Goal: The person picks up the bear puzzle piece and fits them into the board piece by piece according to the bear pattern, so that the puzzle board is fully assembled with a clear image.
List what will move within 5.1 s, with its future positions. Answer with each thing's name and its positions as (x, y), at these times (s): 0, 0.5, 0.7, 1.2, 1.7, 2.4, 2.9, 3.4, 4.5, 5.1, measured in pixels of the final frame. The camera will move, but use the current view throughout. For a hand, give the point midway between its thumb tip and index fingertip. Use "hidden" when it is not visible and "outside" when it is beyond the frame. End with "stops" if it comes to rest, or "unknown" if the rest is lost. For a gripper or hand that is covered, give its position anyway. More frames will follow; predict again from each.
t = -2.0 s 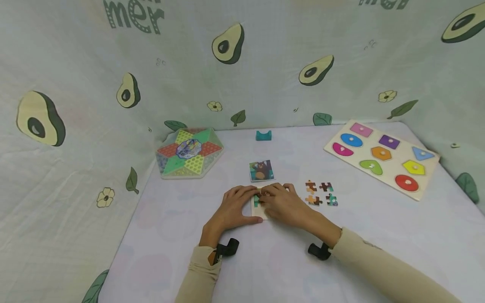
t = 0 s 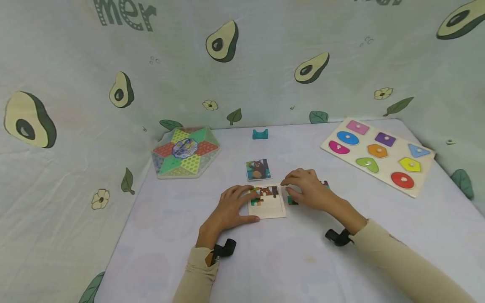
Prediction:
brown and orange jigsaw center piece: (307, 185) (307, 185) (309, 186) (309, 186) (311, 182) (305, 184) (299, 188) (293, 191) (278, 195) (272, 198)
right hand: (286, 190) (311, 185) (314, 185) (313, 187) (316, 184) (309, 186) (303, 190) (295, 193) (281, 198) (275, 201)

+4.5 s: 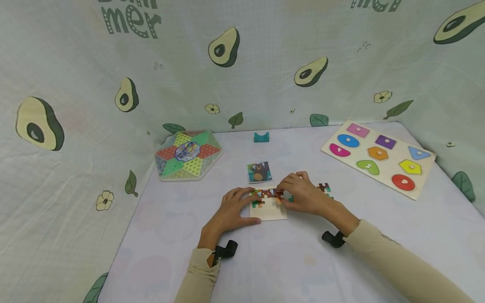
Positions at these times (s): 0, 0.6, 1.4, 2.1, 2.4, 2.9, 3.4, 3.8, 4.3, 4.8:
brown and orange jigsaw center piece: (279, 196) (273, 200) (267, 200) stops
right hand: (281, 199) (276, 202) (270, 202) (268, 204) (268, 204) (268, 205) (267, 205) (269, 204) (302, 191) (326, 188)

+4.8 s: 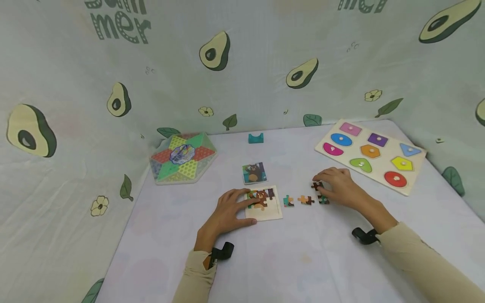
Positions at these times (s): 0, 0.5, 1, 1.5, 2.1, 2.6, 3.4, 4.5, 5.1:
dark brown and purple jigsaw edge piece: (318, 186) (317, 186) (318, 185) (314, 183) (306, 185) (298, 188) (287, 191) (275, 197) (270, 200)
right hand: (319, 187) (324, 189) (324, 188) (320, 188) (311, 190) (302, 193) (290, 197) (277, 202) (273, 203)

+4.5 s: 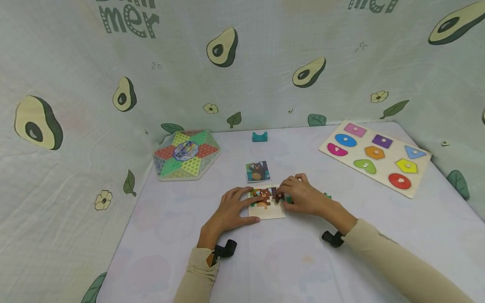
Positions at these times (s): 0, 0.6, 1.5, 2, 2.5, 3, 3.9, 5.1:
teal and orange jigsaw corner piece: (289, 199) (289, 199) (289, 199) (289, 199) (292, 200) (292, 200) (285, 199) (269, 206)
right hand: (282, 201) (277, 202) (279, 203) (294, 200) (297, 203) (297, 203) (290, 203) (271, 207)

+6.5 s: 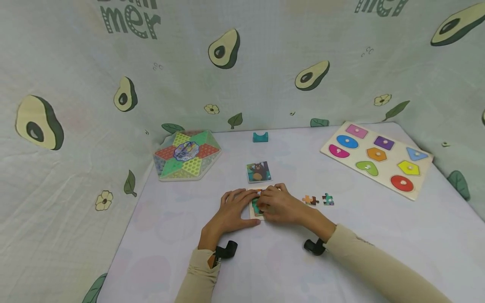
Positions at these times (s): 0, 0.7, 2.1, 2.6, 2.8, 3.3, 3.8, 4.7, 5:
orange and brown jigsaw edge piece: (311, 200) (311, 200) (311, 200) (311, 200) (311, 200) (311, 201) (304, 199) (287, 204) (282, 205)
right hand: (262, 213) (262, 217) (308, 202) (315, 204) (317, 203) (318, 204) (311, 203) (293, 207) (287, 208)

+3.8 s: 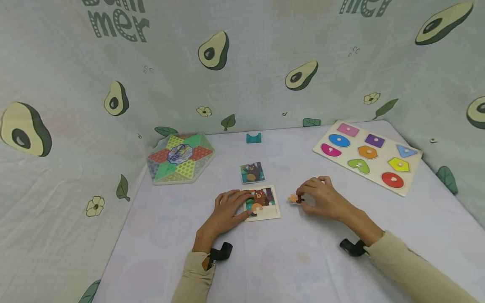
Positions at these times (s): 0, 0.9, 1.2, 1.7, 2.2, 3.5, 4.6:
orange and brown jigsaw edge piece: (296, 199) (280, 204) (275, 205) (267, 207) (261, 210) stops
right hand: (303, 202) (286, 207) (280, 208) (272, 210) (266, 212) (265, 217) (307, 200)

